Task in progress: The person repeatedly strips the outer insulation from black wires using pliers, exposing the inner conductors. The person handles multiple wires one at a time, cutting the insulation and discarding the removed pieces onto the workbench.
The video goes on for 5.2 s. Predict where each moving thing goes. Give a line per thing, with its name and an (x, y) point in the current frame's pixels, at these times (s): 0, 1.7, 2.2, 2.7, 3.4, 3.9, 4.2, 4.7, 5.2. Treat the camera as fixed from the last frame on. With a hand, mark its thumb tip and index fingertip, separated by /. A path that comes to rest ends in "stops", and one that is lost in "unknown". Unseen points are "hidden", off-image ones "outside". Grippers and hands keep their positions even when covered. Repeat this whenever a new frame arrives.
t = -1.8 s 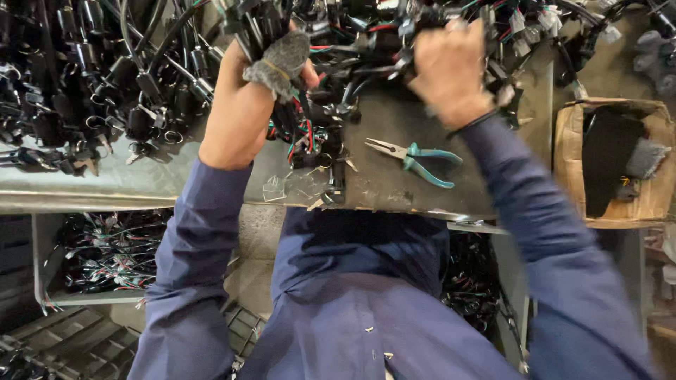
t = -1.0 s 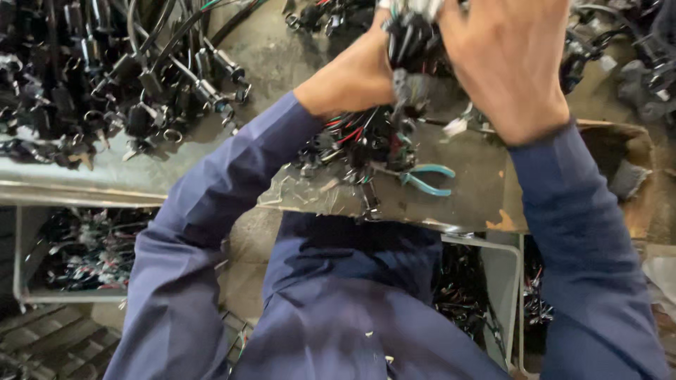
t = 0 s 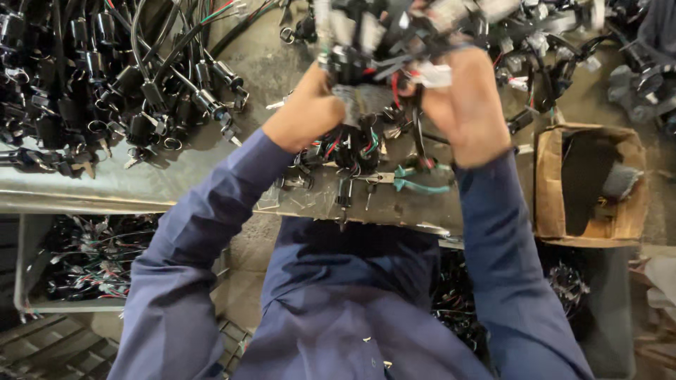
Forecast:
large bundle of wired key switches: (354, 100) (355, 130) (314, 125) (357, 128) (345, 128) (347, 124) (343, 131) (351, 104) (405, 107)
key switch with black cable: (452, 146) (452, 146) (452, 146) (452, 146) (463, 150) (468, 152) (470, 134) (507, 130) (604, 117)
left hand: (344, 102)/(366, 62) (372, 105)/(377, 18) (327, 69)/(337, 77) (399, 89)/(390, 57) (356, 61)/(370, 45) (373, 58)/(380, 44) (364, 83)/(369, 65) (357, 37)/(380, 28) (404, 125)/(418, 99)

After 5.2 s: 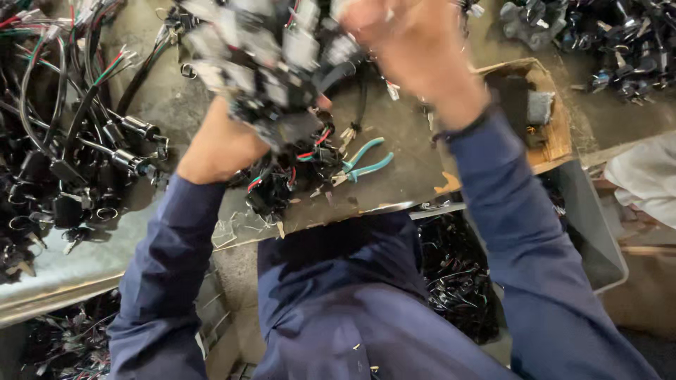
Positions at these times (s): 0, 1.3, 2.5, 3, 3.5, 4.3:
large bundle of wired key switches: (285, 111) (260, 130) (293, 158) stops
left hand: (308, 124)/(312, 96) (331, 124)/(333, 74) unknown
right hand: (321, 10)/outside (367, 192)/(353, 166) (276, 9)/outside unknown

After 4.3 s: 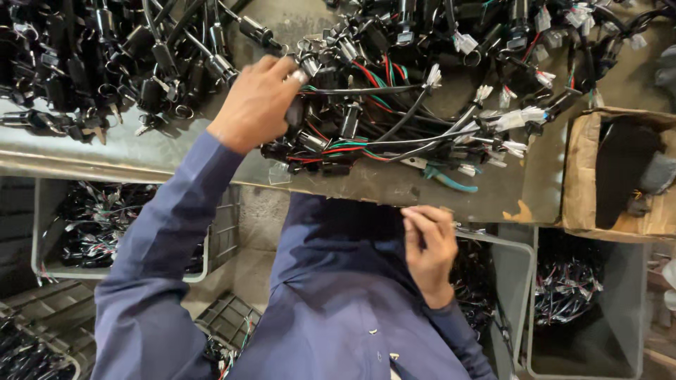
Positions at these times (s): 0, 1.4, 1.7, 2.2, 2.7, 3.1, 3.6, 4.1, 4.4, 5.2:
teal-handled needle-nose pliers: (433, 172) (433, 172) (433, 172) (433, 172) (433, 172) (433, 172) (433, 172) (437, 178) (464, 241) (422, 235)
key switch with black cable: (343, 92) (437, 228) (466, 234) (460, 204) (452, 228) (435, 191) (438, 218) (427, 176) (427, 170) (420, 176)
left hand: (284, 110)/(301, 80) (416, 256)/(416, 235) (406, 257)/(409, 242) (406, 237)/(409, 217) (383, 258)/(411, 225) (386, 212)/(389, 193) (409, 241)/(412, 215) (386, 200)/(399, 188) (386, 203)/(398, 190) (383, 240)/(391, 212)
right hand: (408, 217)/(409, 211) (529, 192)/(495, 217) (655, 193)/(591, 211) (430, 227)/(428, 215) (403, 235)/(409, 231) (402, 237)/(396, 216) (406, 245)/(403, 230) (433, 193)/(460, 173) (432, 253)/(441, 233) (433, 253)/(423, 221)

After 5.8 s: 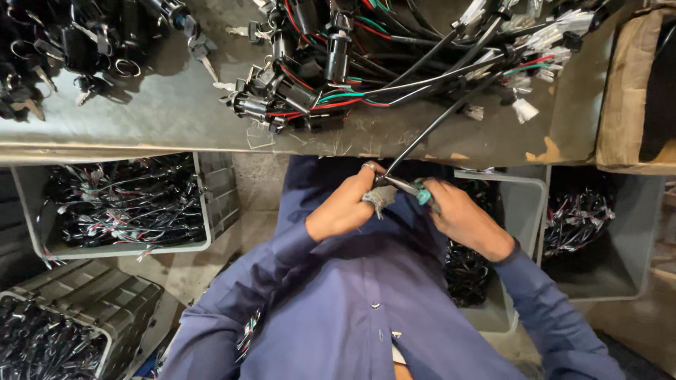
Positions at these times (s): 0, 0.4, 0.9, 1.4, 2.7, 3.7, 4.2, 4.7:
teal-handled needle-nose pliers: (420, 194) (410, 197) (409, 194) (401, 201) (447, 121) stops
key switch with black cable: hidden hidden hidden hidden (364, 78) (499, 181) (488, 148) (490, 178)
left hand: (390, 191)/(385, 181) (379, 187)/(372, 174) (372, 188)/(367, 168) (356, 194)/(356, 167) (327, 142)/(325, 100) (414, 216)/(423, 201) (402, 204)/(414, 173) (394, 208)/(413, 175)
right hand: (429, 208)/(421, 188) (412, 209)/(408, 200) (414, 205)/(411, 190) (401, 214)/(402, 200) (467, 124)/(434, 104) outside/(652, 111) (441, 192)/(432, 176) (419, 193)/(425, 184)

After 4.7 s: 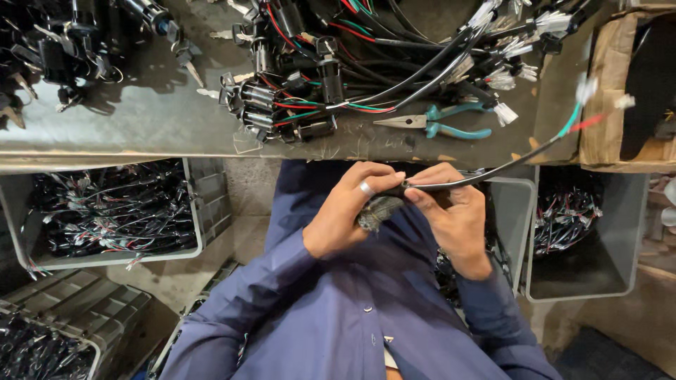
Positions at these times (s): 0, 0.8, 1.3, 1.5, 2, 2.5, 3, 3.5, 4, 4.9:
teal-handled needle-nose pliers: (434, 123) (434, 123) (434, 123) (434, 123) (433, 224) (421, 201) (412, 195) (408, 196) (401, 206) (396, 205)
key switch with black cable: (477, 177) (447, 126) (502, 157) (455, 124) (422, 117) (472, 154) (398, 113) (400, 107) (412, 120) (402, 117)
left hand: (385, 209)/(401, 175) (384, 186)/(385, 150) (419, 191)/(423, 165) (396, 170)/(401, 141) (374, 167)/(388, 150) (390, 223)/(397, 181) (376, 200)/(375, 174) (370, 194)/(364, 180) (360, 199)/(356, 179) (362, 202)/(360, 172)
right hand: (409, 194)/(415, 185) (385, 213)/(386, 176) (413, 190)/(410, 182) (405, 179)/(437, 150) (411, 240)/(419, 211) (417, 204)/(410, 180) (425, 213)/(415, 180) (419, 209)/(410, 186) (401, 222)/(402, 198) (393, 219)/(391, 199)

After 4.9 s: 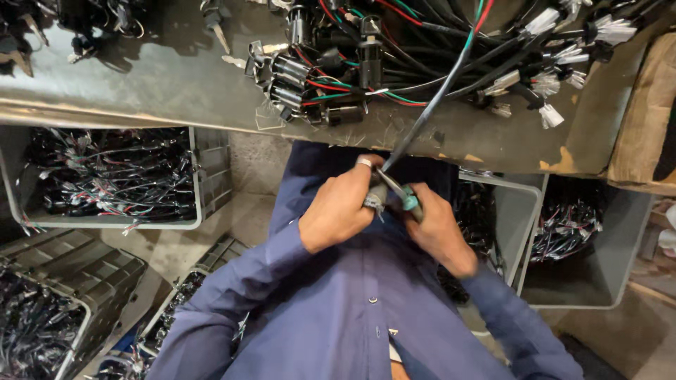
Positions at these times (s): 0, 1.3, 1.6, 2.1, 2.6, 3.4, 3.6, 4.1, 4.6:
teal-handled needle-nose pliers: (409, 198) (460, 120) stops
key switch with black cable: hidden hidden (415, 30) (507, 164) (522, 188) (506, 178) (502, 184) (477, 116) (523, 185)
left hand: (377, 191)/(379, 160) (373, 59)/(383, 48) (360, 73)/(387, 41) (421, 189)/(432, 170) (425, 212)/(436, 194) (414, 198)/(423, 161) (407, 201)/(427, 170) (400, 169)/(400, 142) (437, 208)/(441, 178)
right hand: (404, 212)/(404, 191) (447, 150)/(458, 135) (420, 160)/(424, 150) outside outside (427, 183)/(469, 148) (421, 180)/(456, 145) (407, 199)/(409, 168) (425, 205)/(420, 190)

